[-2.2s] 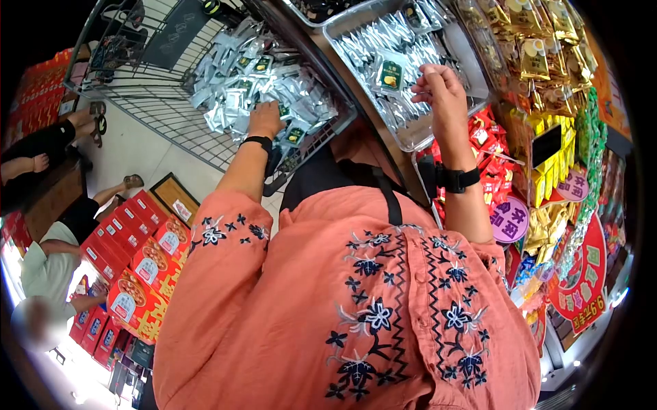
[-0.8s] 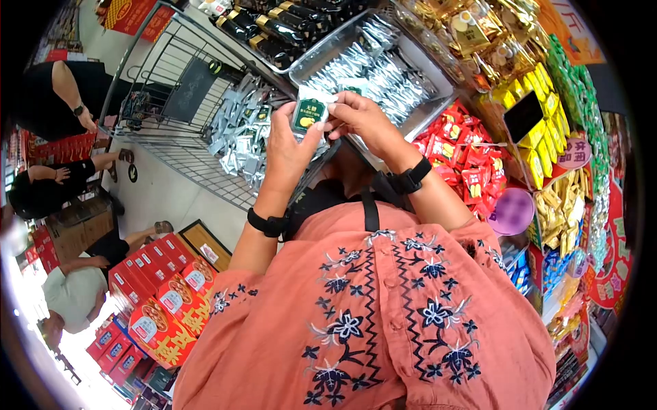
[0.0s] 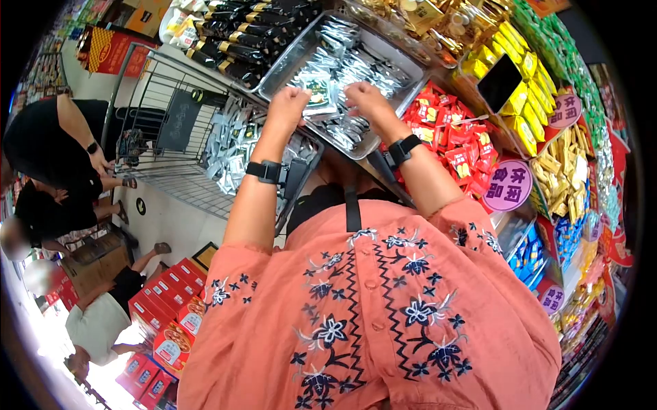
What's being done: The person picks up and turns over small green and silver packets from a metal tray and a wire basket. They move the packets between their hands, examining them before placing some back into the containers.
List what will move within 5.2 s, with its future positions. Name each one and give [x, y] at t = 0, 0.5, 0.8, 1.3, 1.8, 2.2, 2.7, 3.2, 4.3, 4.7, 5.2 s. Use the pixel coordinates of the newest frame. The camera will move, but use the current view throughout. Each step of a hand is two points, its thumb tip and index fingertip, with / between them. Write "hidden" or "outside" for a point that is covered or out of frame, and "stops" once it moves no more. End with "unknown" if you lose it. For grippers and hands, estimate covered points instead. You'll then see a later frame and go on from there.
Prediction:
left hand: [310, 91]/[307, 98] [317, 97]/[301, 88] [328, 92]/[310, 102] [333, 91]/[318, 100] [339, 95]/[319, 67] [336, 102]/[326, 70] [317, 63]/[338, 41] [319, 49]/[334, 38] [321, 67]/[317, 48] [321, 69]/[316, 47] [325, 67]/[305, 46]
right hand: [344, 87]/[344, 92] [327, 103]/[335, 108] [331, 103]/[333, 108] [336, 100]/[340, 107] [335, 100]/[335, 100] [341, 100]/[337, 104] [338, 69]/[336, 71] [330, 65]/[328, 70] [331, 53]/[333, 61] [333, 54]/[337, 57] [335, 52]/[342, 49]

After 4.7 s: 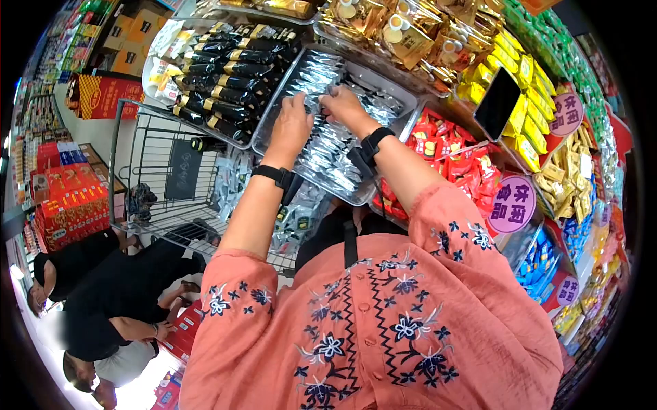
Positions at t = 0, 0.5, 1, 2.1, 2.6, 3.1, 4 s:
left hand: [311, 116]/[302, 93] [315, 111]/[292, 90] [312, 112]/[292, 92] [307, 109]/[295, 92] [307, 112]/[294, 93] [286, 119]/[270, 104] [292, 188]/[289, 191]
right hand: [321, 97]/[326, 97] [323, 94]/[330, 86] [323, 91]/[336, 87] [324, 94]/[321, 98] [327, 97]/[325, 103] [327, 105]/[325, 111] [317, 138]/[315, 144]

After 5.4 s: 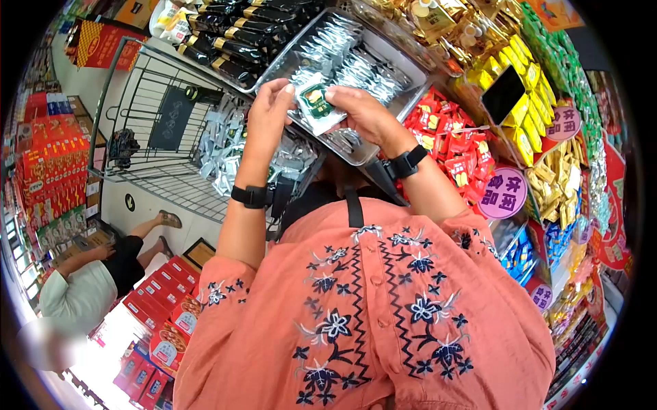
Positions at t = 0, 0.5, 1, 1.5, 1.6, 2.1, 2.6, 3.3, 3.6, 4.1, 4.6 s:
green and silver snack packet: [316, 102] [321, 94] [331, 103] [327, 107] [326, 106] [326, 102] [326, 102] hidden hidden hidden hidden
green and silver snack packet: hidden hidden hidden hidden hidden hidden [245, 138] [341, 130] [351, 108] [357, 91] [349, 88]
left hand: [293, 88]/[291, 84] [309, 96]/[306, 96] [259, 121]/[257, 121] [273, 155]/[271, 147] [279, 157]/[278, 145] [290, 157]/[286, 156] [244, 146]/[228, 121] [326, 135]/[322, 122] [335, 121]/[332, 119] [342, 92]/[339, 91] [331, 93]/[328, 89]
right hand: [329, 93]/[319, 96] [338, 83]/[335, 85] [341, 98]/[345, 99] [339, 105]/[345, 101] [340, 104]/[349, 96] [347, 101]/[352, 95] [337, 99]/[332, 93] [364, 120]/[357, 119] [381, 99]/[373, 96] [370, 87]/[366, 86] [357, 86]/[356, 88]

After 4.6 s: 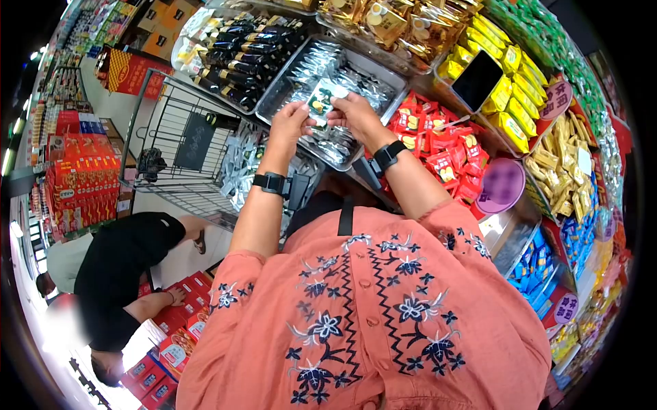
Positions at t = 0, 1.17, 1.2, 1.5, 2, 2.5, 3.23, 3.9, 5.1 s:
green and silver snack packet: [323, 100] [320, 120] [319, 120] [315, 121] [315, 121] [315, 121] hidden hidden hidden
green and silver snack packet: hidden hidden hidden hidden [276, 189] [244, 152] [300, 107] [320, 110] [322, 118]
left hand: [307, 106]/[308, 104] [263, 167]/[265, 167] [263, 167]/[264, 168] [274, 182]/[273, 183] [291, 197]/[287, 196] [234, 146]/[240, 144] [288, 103]/[291, 97] [311, 109]/[307, 106] [250, 172]/[247, 171]
right hand: [331, 98]/[333, 100] [336, 113]/[343, 112] [338, 112]/[345, 110] [329, 94]/[330, 94] [316, 102]/[315, 104] [308, 110]/[307, 113] [313, 107]/[313, 110] [343, 104]/[343, 104] [330, 99]/[325, 104]

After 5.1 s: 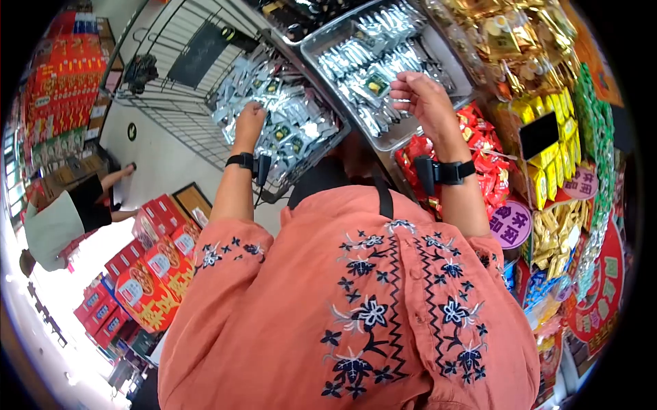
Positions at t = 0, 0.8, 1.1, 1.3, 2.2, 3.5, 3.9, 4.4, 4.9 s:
green and silver snack packet: hidden hidden [279, 136] [266, 121] [375, 63] [387, 83] [394, 82] hidden hidden
left hand: [263, 109]/[259, 106] [282, 135]/[278, 130] [279, 139]/[271, 137] [268, 123]/[259, 130] [365, 59]/[363, 56] [385, 86]/[364, 76] [394, 90]/[379, 65] [359, 54]/[381, 42] [358, 38]/[377, 31]
right hand: [412, 77]/[400, 77] [344, 91]/[337, 95] [343, 91]/[336, 95] [347, 91]/[339, 95] [399, 78]/[391, 77] [392, 93]/[391, 95] [393, 90]/[391, 91] [382, 67]/[378, 66] [372, 56]/[379, 55]

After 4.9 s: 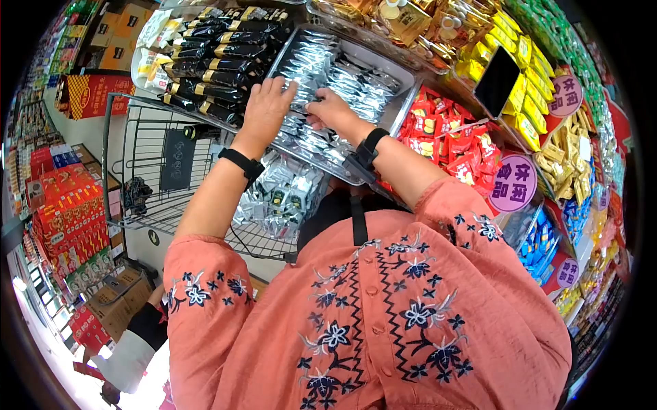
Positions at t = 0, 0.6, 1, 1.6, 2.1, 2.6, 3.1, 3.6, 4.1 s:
left hand: [284, 100]/[295, 84] [281, 109]/[277, 92] [292, 94]/[278, 102] [290, 105]/[266, 102] [291, 105]/[277, 104] [225, 149]/[216, 144] [257, 219]/[256, 213] [276, 224]/[273, 220] [235, 217]/[236, 217]
right hand: [307, 105]/[315, 96] [302, 107]/[309, 100] [300, 107]/[307, 103] [304, 107]/[311, 104] [309, 113]/[316, 103] [320, 117]/[317, 114] [298, 153]/[298, 157] [295, 161]/[295, 166] [292, 160]/[293, 166]

